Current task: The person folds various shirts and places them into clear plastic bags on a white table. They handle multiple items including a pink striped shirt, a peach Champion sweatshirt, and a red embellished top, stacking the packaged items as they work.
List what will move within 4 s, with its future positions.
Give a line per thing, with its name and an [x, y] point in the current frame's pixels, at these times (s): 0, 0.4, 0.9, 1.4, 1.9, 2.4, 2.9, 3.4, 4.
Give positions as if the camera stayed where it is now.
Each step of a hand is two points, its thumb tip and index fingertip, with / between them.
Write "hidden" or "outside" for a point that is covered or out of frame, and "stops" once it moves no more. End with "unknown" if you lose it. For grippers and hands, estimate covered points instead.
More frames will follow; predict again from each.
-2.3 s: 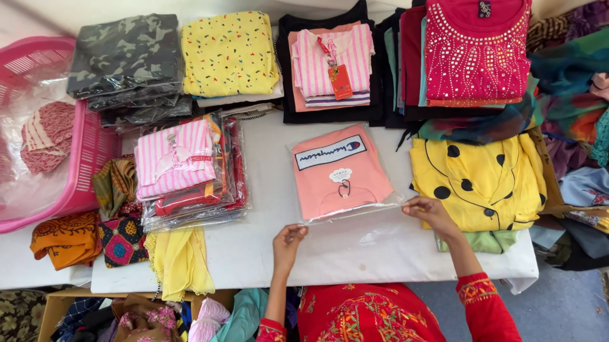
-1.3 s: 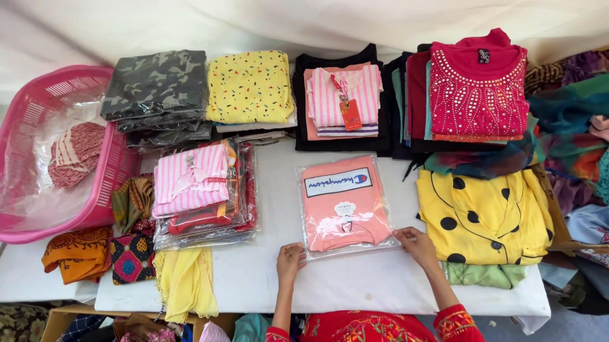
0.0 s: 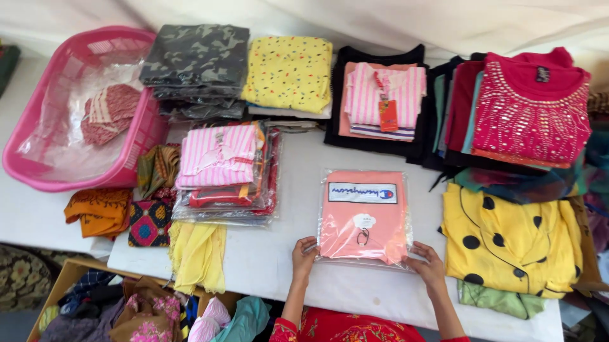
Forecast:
bagged peach Champion sweatshirt: [364, 217] [351, 214] [255, 154] [206, 162] stops
left hand: [319, 246]/[313, 237] [311, 234]/[302, 221] [208, 199]/[201, 189] [167, 190]/[160, 181] [218, 157]/[203, 136] [220, 159]/[206, 138] [205, 153]/[195, 134] [122, 166]/[119, 169] [86, 147]/[78, 148]
right hand: [406, 258]/[415, 242] [396, 259]/[397, 239] [322, 202]/[328, 181] [272, 198]/[280, 180] [225, 168]/[235, 137] [227, 171]/[240, 143] [245, 160]/[250, 142] [333, 244]/[346, 227] [326, 252]/[343, 232]

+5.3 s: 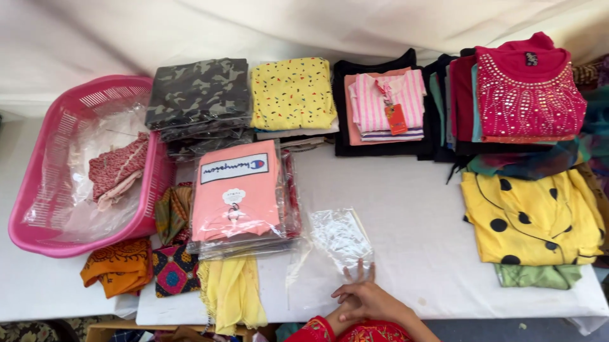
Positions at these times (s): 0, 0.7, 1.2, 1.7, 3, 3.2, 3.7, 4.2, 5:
clear plastic bag: hidden [360, 271] [370, 253] [394, 222] [369, 226] stops
magenta rhinestone top: [529, 91] [529, 91] [529, 91] [529, 91] [529, 91] [529, 91] [529, 91] [521, 85] [545, 87]
right hand: [343, 321]/[335, 296] [387, 314]/[382, 299] [411, 309]/[393, 286] [439, 241]/[441, 235] [430, 251]/[440, 234] [462, 215]/[470, 203] [499, 137]/[503, 114] [508, 126]/[505, 101] [573, 110]/[577, 111]

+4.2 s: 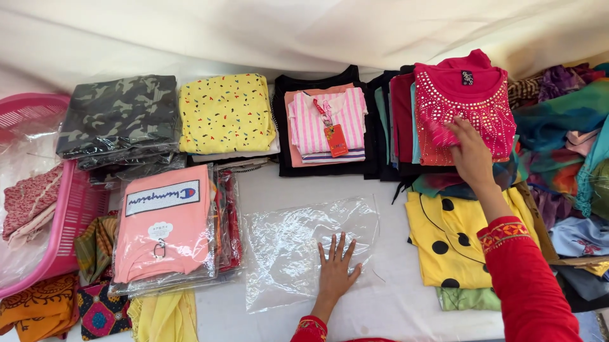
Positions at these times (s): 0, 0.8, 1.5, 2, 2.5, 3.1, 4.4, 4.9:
magenta rhinestone top: [464, 105] [491, 102] [488, 91] [540, 153] [404, 243] [347, 227] [385, 225] [395, 237]
left hand: [361, 264]/[354, 238] [360, 264]/[354, 239] [360, 265]/[354, 239] [360, 266]/[352, 244] [353, 270]/[366, 258] [342, 283]/[341, 270] [369, 267]/[361, 246] [347, 249]/[351, 237]
right hand: [448, 149]/[444, 124] [513, 131]/[517, 131] [490, 116]/[505, 104] [564, 168]/[555, 169] [391, 242]/[381, 217] [339, 242]/[332, 217] [382, 236]/[381, 215] [401, 258]/[397, 235]

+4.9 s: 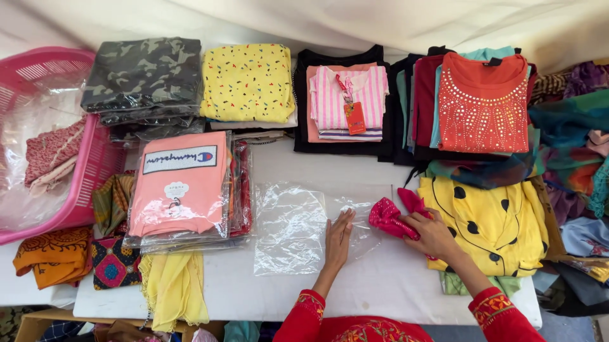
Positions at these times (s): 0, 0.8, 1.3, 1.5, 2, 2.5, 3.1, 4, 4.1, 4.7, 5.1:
clear plastic bag: [322, 228] [321, 218] [323, 223] [319, 224] [320, 222] [318, 220] [324, 216] [341, 220] [340, 217] [333, 221] [332, 222]
magenta rhinestone top: [400, 218] [383, 224] [375, 229] [370, 228] [362, 221] [360, 218] [340, 218] [342, 217] [339, 215] [317, 215] [320, 215]
left hand: [352, 224]/[356, 213] [363, 236]/[370, 225] [369, 243]/[375, 227] [371, 246]/[376, 230] [372, 243]/[376, 225] [371, 243]/[374, 222] [381, 255]/[372, 221] [371, 288]/[365, 263] [352, 278]/[341, 257] [301, 266]/[286, 256] [309, 262]/[292, 249]
right hand: [404, 237]/[402, 215] [373, 244]/[366, 228] [366, 240]/[363, 225] [359, 224]/[350, 202] [366, 244]/[361, 239] [364, 233]/[354, 216] [329, 238]/[313, 220] [335, 238]/[329, 214] [331, 243]/[326, 219] [332, 238]/[325, 210] [430, 236]/[431, 228]

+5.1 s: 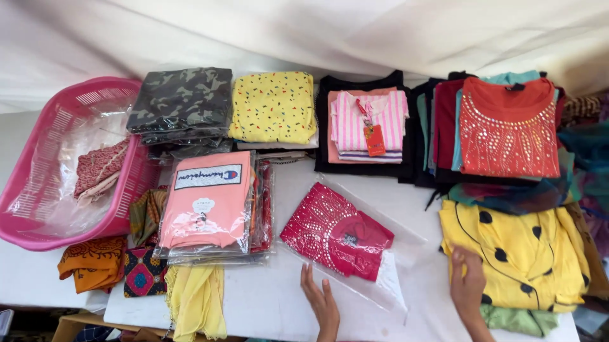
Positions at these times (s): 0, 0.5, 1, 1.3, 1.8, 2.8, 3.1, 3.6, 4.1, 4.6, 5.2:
clear plastic bag: [348, 238] [347, 241] [345, 239] [348, 234] [349, 238] [343, 230] [339, 222] [324, 204] [339, 221] [347, 230] [353, 232]
magenta rhinestone top: [337, 231] [332, 225] [333, 226] [334, 224] [333, 226] [333, 221] [333, 218] [322, 200] [338, 219] [346, 228] [350, 232]
left hand: [325, 277]/[309, 264] [375, 293]/[371, 269] [346, 292]/[335, 277] [347, 286]/[332, 279] [346, 283]/[346, 287] [348, 282]/[349, 284] [323, 276]/[321, 276] [296, 248]/[288, 236] [324, 286]/[323, 287] [333, 285]/[313, 276] [356, 249]/[339, 228]
right hand: [450, 256]/[450, 248] [368, 254]/[362, 237] [387, 237]/[380, 227] [393, 232]/[394, 215] [394, 222]/[394, 226] [397, 212]/[393, 212] [397, 203]/[392, 202] [385, 184]/[378, 178] [405, 228]/[408, 226] [404, 241]/[406, 234] [353, 248]/[353, 214]

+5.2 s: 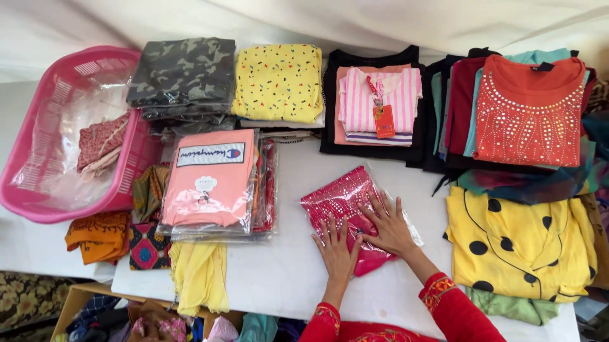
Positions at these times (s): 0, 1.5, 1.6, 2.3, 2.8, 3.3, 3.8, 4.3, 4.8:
clear plastic bag: [359, 219] [355, 220] [355, 220] [355, 220] [356, 220] [354, 224] [337, 198] [226, 188] [207, 187]
magenta rhinestone top: [356, 219] [354, 218] [354, 218] [354, 218] [356, 219] [352, 223] [336, 198] [226, 186] [206, 185]
left hand: [361, 237]/[344, 215] [329, 205]/[317, 189] [328, 203]/[315, 188] [304, 270]/[304, 266] [324, 254]/[321, 250] [315, 243]/[310, 238] [310, 208]/[308, 198] [196, 206]/[181, 196] [221, 202]/[201, 186]
right hand: [358, 236]/[360, 202] [347, 199]/[348, 175] [347, 197]/[348, 174] [415, 216]/[425, 210] [406, 224]/[411, 228] [396, 237]/[399, 240] [370, 229]/[368, 217] [274, 206]/[285, 183] [243, 192]/[250, 165]

